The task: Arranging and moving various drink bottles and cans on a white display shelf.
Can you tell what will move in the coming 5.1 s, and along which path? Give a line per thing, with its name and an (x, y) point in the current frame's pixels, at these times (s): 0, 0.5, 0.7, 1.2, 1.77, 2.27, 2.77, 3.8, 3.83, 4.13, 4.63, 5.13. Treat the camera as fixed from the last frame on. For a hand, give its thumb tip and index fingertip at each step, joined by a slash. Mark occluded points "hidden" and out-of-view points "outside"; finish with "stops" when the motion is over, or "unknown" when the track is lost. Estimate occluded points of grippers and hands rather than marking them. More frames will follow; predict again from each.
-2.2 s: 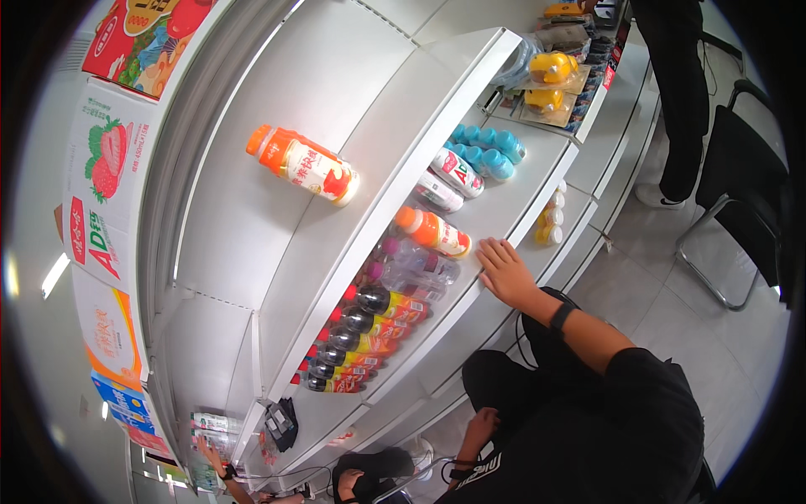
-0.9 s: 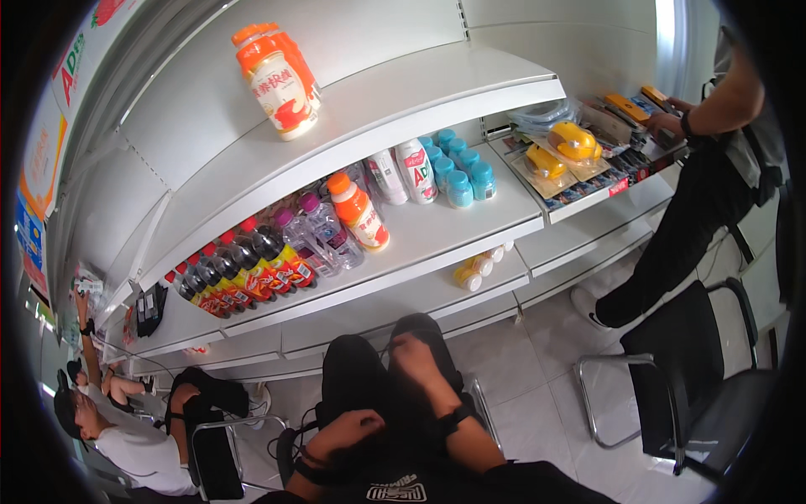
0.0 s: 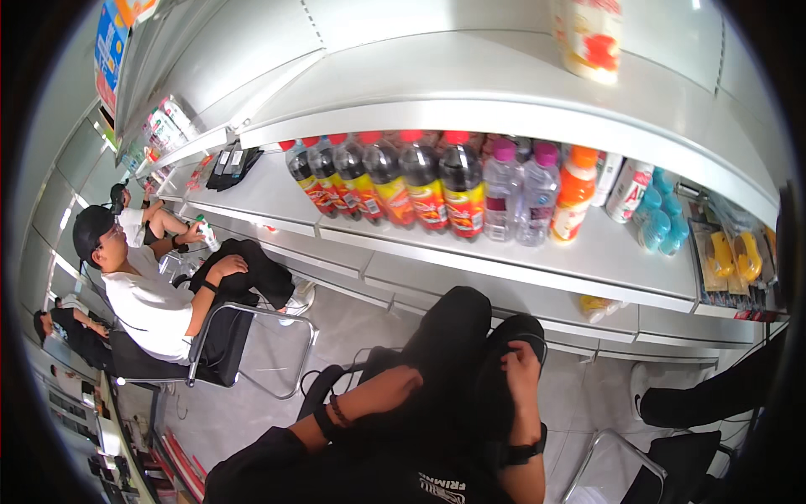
left hand: (410, 389)/(419, 384) (413, 393)/(424, 385) (417, 388)/(426, 382) (455, 375)/(461, 371) (465, 378)/(470, 376) (456, 359)/(463, 361) (417, 337)/(426, 333) (459, 213)/(466, 174) (460, 203)/(465, 163) (476, 184)/(476, 144) (473, 192)/(473, 155) (442, 272)/(445, 237)
right hand: (510, 354)/(508, 346) (530, 364)/(531, 357) (524, 365)/(524, 360) (506, 364)/(508, 354) (497, 366)/(499, 357) (496, 362)/(501, 354) (495, 365)/(500, 355) (494, 362)/(497, 353) (493, 362)/(496, 354) (489, 363)/(492, 355) (487, 363)/(491, 358) (495, 367)/(499, 357)

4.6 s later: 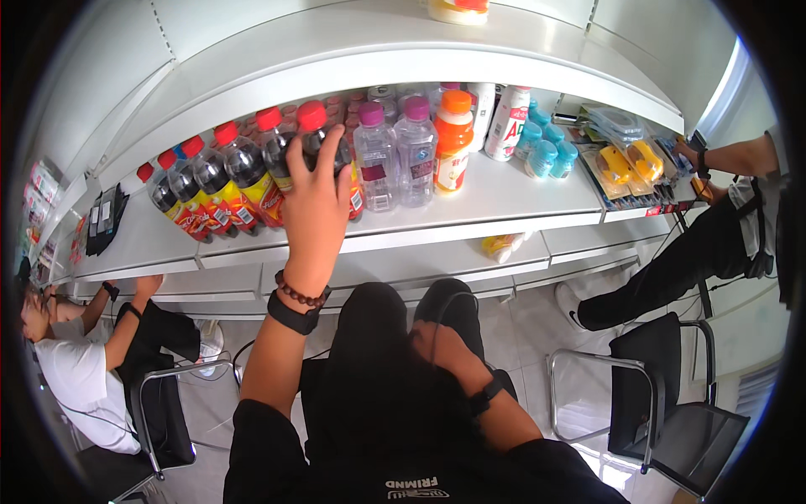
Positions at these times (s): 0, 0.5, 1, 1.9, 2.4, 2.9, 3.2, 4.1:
left hand: (345, 170)/(337, 131) (336, 263)/(328, 226) (235, 346)/(235, 324) (106, 345)/(177, 393) (155, 437)/(161, 427) (173, 450)/(174, 446) (170, 443)/(172, 442) (138, 434)/(135, 424)
right hand: (415, 337)/(416, 331) (425, 338)/(423, 327) (443, 328)/(440, 322) (461, 320)/(454, 315) (439, 318)/(439, 312) (451, 315)/(448, 314) (451, 316)/(448, 315) (456, 312)/(456, 314)

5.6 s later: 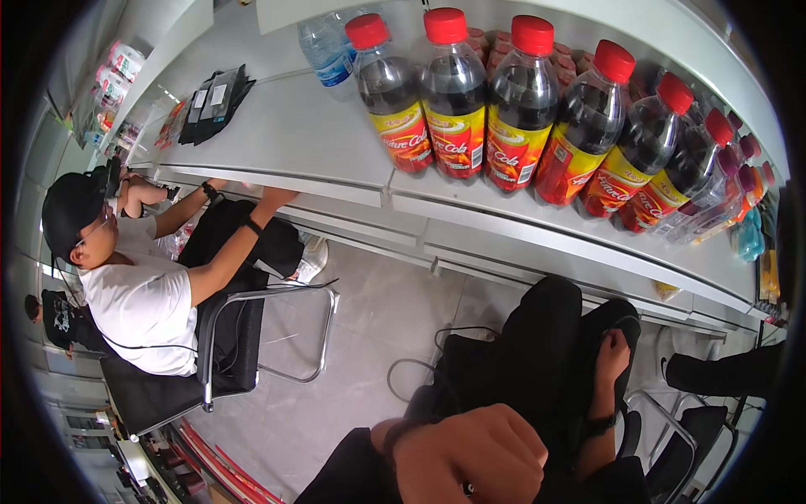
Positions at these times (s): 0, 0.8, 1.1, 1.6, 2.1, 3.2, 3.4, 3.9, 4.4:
white AD milk drink bottle: (756, 206) (756, 206) (756, 206) (756, 206) (756, 206) (737, 201) (738, 206) (726, 167) (721, 157)
left hand: outside (454, 176)/(420, 144) (441, 131)/(383, 105) (407, 125)/(369, 99) (388, 161)/(359, 136) (396, 191)/(376, 160) (388, 188)/(368, 158) (378, 183)/(363, 155) (377, 180)/(357, 155)
right hand: (612, 335)/(609, 334) (635, 324)/(626, 327) (629, 320)/(621, 322) (615, 325)/(610, 325) (609, 325)/(604, 321) (725, 176)/(738, 181) (720, 181)/(732, 187) (693, 181)/(710, 174) (691, 175)/(700, 172)

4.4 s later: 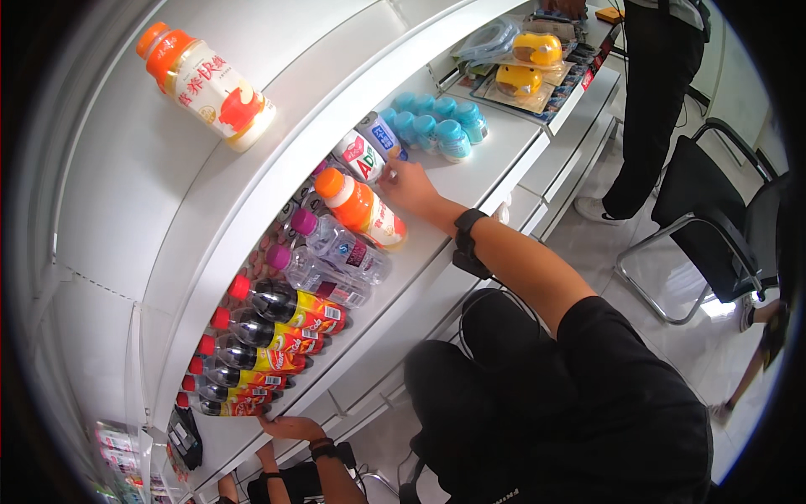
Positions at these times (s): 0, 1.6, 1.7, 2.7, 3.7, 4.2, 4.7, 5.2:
blue and white drink can: (382, 137) (395, 169) (391, 169) (394, 191) stops
right hand: (383, 185)/(386, 169) (409, 185)/(409, 155) (406, 187)/(405, 157) (410, 151)/(414, 114) (464, 218)/(454, 205) stops

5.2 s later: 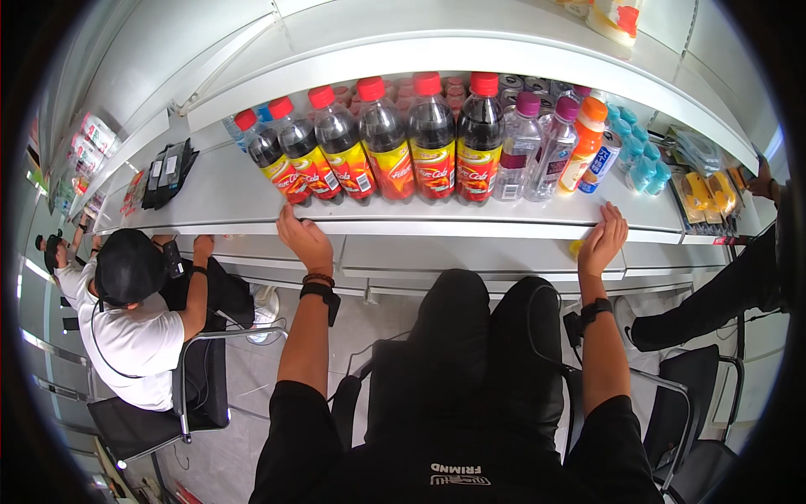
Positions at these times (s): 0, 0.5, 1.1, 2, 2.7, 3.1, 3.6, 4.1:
pack of small teal bottles: (633, 163) (633, 163) (633, 163) (628, 160) (615, 158) stops
pack of small teal bottles: (654, 166) (654, 166) (654, 166) (654, 166) (646, 153) (636, 163) stops

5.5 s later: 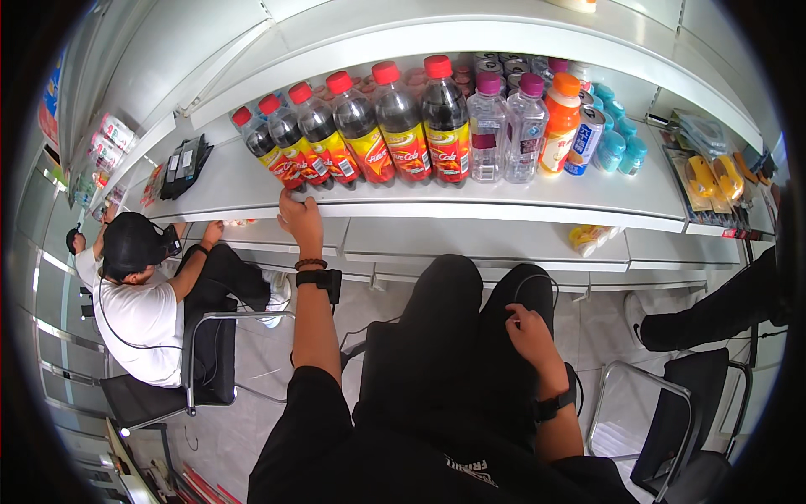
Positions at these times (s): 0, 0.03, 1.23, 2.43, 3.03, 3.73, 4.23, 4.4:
left hand: (309, 199)/(286, 187) (309, 199)/(286, 187) (306, 200)/(284, 189) (368, 213)/(367, 205) (634, 492)/(634, 485) (608, 487)/(565, 484) (629, 495)/(620, 495) (624, 498)/(613, 498)

